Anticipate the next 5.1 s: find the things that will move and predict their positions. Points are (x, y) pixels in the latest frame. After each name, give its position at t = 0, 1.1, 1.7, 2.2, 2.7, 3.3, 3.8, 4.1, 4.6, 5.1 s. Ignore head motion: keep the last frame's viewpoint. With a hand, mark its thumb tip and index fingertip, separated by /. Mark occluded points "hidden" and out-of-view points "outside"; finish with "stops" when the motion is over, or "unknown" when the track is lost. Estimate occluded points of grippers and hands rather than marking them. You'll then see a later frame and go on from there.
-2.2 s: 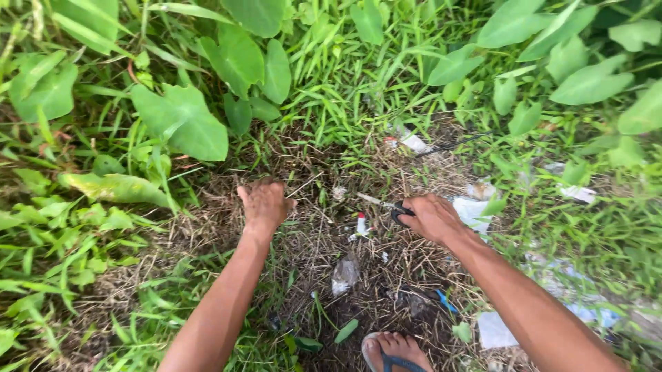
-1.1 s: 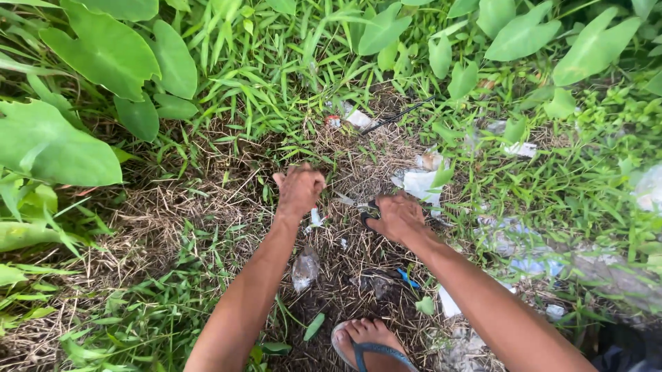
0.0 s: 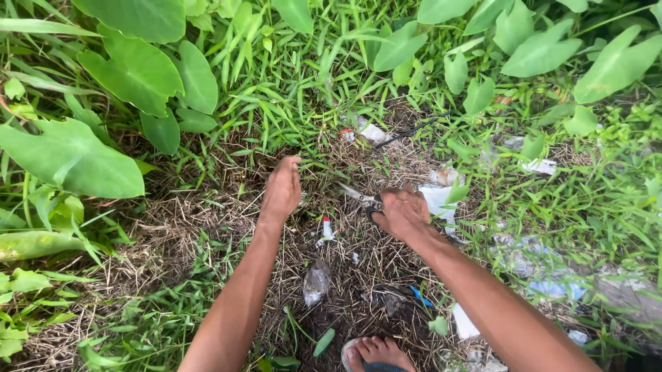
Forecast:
black-handled scissors: (368, 200) (339, 193) (317, 190) (278, 210) (333, 225) (421, 194) (451, 170) (447, 168) (449, 159) (449, 156)
left hand: (289, 173)/(297, 162) (290, 180)/(288, 172) (285, 183)/(283, 175) (240, 200)/(238, 210) (255, 230)/(236, 222) (344, 179)/(334, 167) (389, 162)/(387, 153) (379, 169)/(383, 164) (385, 158)/(389, 155) (383, 157)/(392, 154)
right hand: (377, 215)/(393, 205) (345, 208)/(369, 205) (327, 196)/(332, 189) (293, 229)/(303, 204) (347, 244)/(357, 228) (418, 200)/(434, 212) (453, 188)/(477, 188) (455, 184)/(472, 165) (454, 173)/(470, 148) (468, 161)/(467, 148)

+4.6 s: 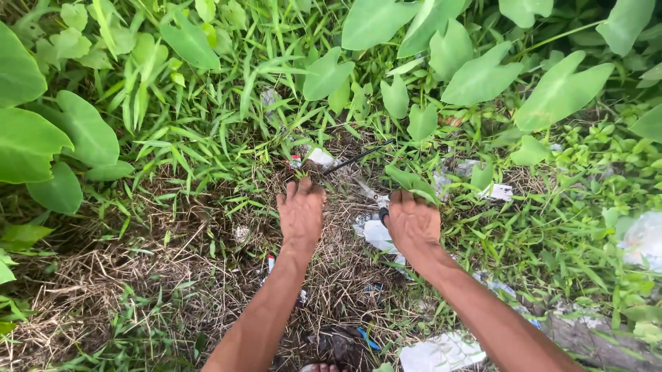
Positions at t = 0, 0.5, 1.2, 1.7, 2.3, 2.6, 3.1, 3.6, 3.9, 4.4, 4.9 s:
black-handled scissors: (380, 203) (382, 198) (272, 232) (158, 302) (264, 226) (266, 253) (333, 211) (313, 203) (311, 206) (327, 236) (318, 239)
left hand: (311, 203)/(317, 198) (306, 205)/(317, 200) (173, 275)/(178, 272) outside (105, 269)/(85, 279) (129, 249)/(124, 261) (288, 195)/(300, 185) (267, 184)/(274, 179) (266, 178)/(271, 174) (268, 211)/(258, 207) (253, 219)/(251, 218)
right hand: (386, 217)/(401, 191) (401, 203)/(400, 188) (290, 253)/(295, 220) (191, 302)/(183, 279) (290, 232)/(287, 220) (291, 270)/(295, 240) (338, 231)/(357, 211) (318, 218)/(336, 208) (325, 214)/(330, 209) (338, 252)/(351, 237) (330, 255)/(338, 232)

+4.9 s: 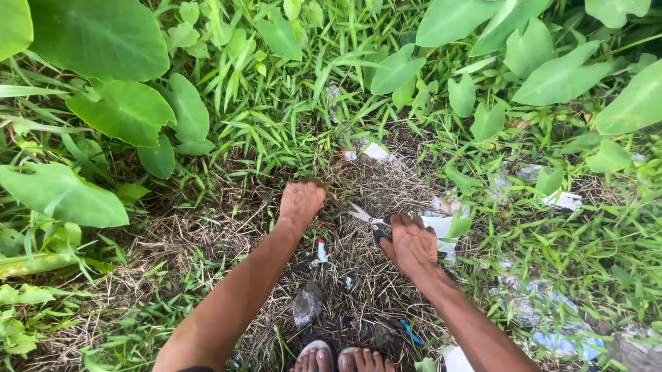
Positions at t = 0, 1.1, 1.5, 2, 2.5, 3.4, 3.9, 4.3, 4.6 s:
black-handled scissors: (374, 222) (353, 196) (295, 218) (325, 194) (321, 193) (348, 194) (419, 182) (436, 169) (326, 153)
thin sprig of grass: hidden hidden hidden hidden hidden hidden hidden (348, 88) (233, 97)
left hand: (312, 199)/(311, 197) (292, 184)/(297, 182) (247, 211)/(250, 213) (284, 190)/(268, 204) (268, 205)/(268, 197) (247, 178)/(246, 182) (369, 139)/(371, 134) (358, 114)/(361, 115) (238, 116)/(242, 122)
right hand: (385, 238)/(395, 218) (365, 217)/(377, 196) (317, 223)/(318, 214) (339, 210)/(348, 193) (343, 201)/(343, 189) (357, 213)/(369, 196) (421, 205)/(443, 189) (439, 190)/(460, 172) (340, 176)/(351, 149)

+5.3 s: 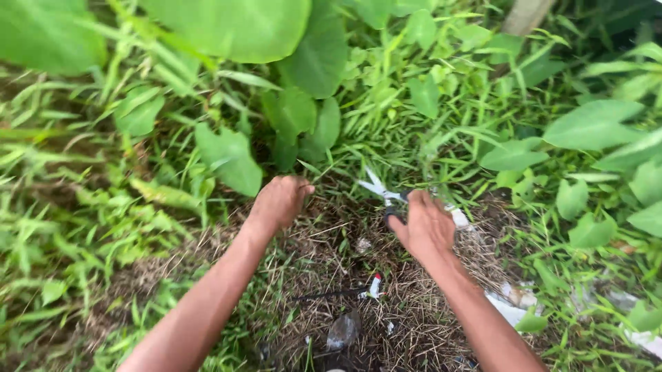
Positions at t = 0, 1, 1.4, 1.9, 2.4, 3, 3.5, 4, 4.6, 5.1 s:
black-handled scissors: (387, 195) (564, 223) (573, 228) (524, 186) (477, 158) (573, 211) (496, 222) (497, 241) (478, 227) (489, 238)
bunch of long green grass: hidden hidden hidden hidden hidden hidden (480, 167) (480, 162) (475, 187) (460, 169)
left hand: (312, 186)/(305, 192) (479, 176)/(470, 182) (507, 207)/(489, 197) (466, 197)/(455, 174) (377, 174)/(370, 153) (480, 210)/(478, 187) (471, 186)/(470, 189) (458, 184)/(461, 182) (473, 204)/(464, 203) (443, 181)/(439, 189)
right hand: (396, 219)/(416, 201) (565, 244)/(575, 242) (590, 248)/(605, 244) (549, 208)/(544, 178) (482, 176)/(482, 161) (582, 230)/(580, 205) (509, 238)/(508, 218) (510, 257)/(509, 239) (486, 237)/(488, 222) (501, 258)/(500, 241)

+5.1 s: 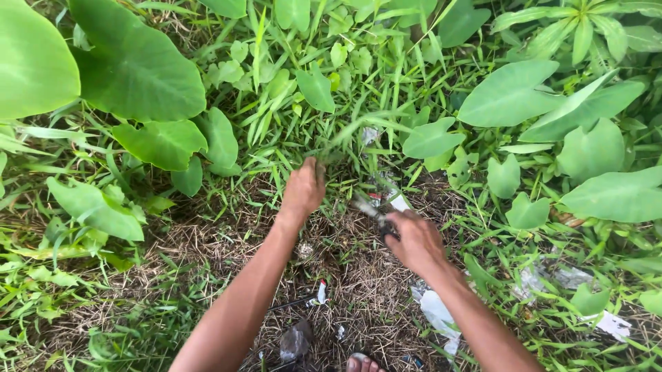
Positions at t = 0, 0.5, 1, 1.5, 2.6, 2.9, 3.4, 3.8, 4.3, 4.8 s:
black-handled scissors: (379, 217) (367, 205) (327, 197) (318, 206) (105, 316) (192, 244) (331, 177) (371, 198) (342, 192) (363, 195)
bunch of long green grass: (335, 147) (305, 188) (297, 183) (245, 198) outside hidden hidden hidden hidden hidden
tuft of green grass: hidden hidden hidden hidden hidden hidden hidden (301, 175) (306, 184) (309, 192)
left hand: (317, 165)/(319, 174) (301, 190)/(291, 206) (305, 193)/(294, 197) (239, 218)/(239, 217) outside (133, 316)/(118, 308) (279, 220)/(285, 218) (302, 204)/(301, 187) (310, 212)/(312, 204) (308, 219)/(308, 216)
right hand: (391, 237)/(390, 217) (382, 228)/(379, 206) (346, 203)/(339, 192) (336, 226)/(331, 197) (134, 316)/(116, 300) (198, 251)/(191, 237) (346, 190)/(334, 175) (392, 215)/(382, 189) (361, 203)/(347, 190) (383, 209)/(372, 185)

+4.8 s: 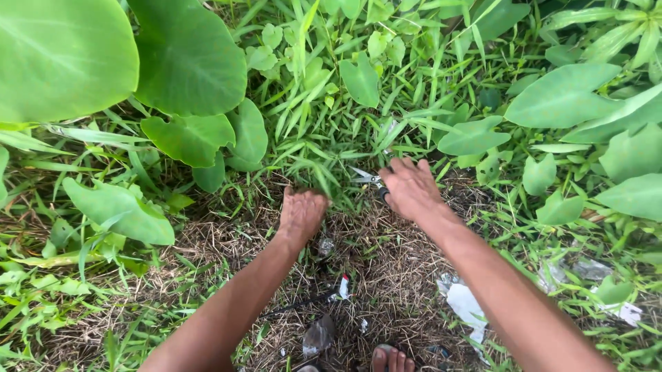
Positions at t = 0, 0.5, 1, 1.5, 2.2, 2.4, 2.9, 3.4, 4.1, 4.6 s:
black-handled scissors: (375, 181) (359, 207) (304, 215) (264, 231) (424, 209) (418, 191) (400, 189) (398, 185) (407, 205) (382, 198)
tuft of green grass: (317, 178) (323, 181) (218, 201) (147, 254) hidden hidden hidden hidden hidden hidden
small handful of grass: hidden hidden hidden hidden hidden hidden (358, 141) (367, 167) (341, 186) (313, 198)
left hand: (315, 205)/(315, 202) (315, 197)/(313, 206) (235, 222)/(233, 226) (196, 269)/(161, 254) (320, 172)/(368, 148) (342, 155)/(384, 145) (347, 157)/(355, 156) (358, 159)/(356, 162) (328, 196)/(323, 200) (299, 198)/(298, 198)
right hand: (396, 196)/(385, 172) (386, 211)/(369, 204) (327, 233)/(313, 206) (286, 246)/(270, 219) (432, 231)/(432, 204) (427, 210)/(427, 184) (409, 208)/(406, 181) (417, 189)/(410, 195) (429, 212)/(422, 217) (403, 210)/(390, 194)

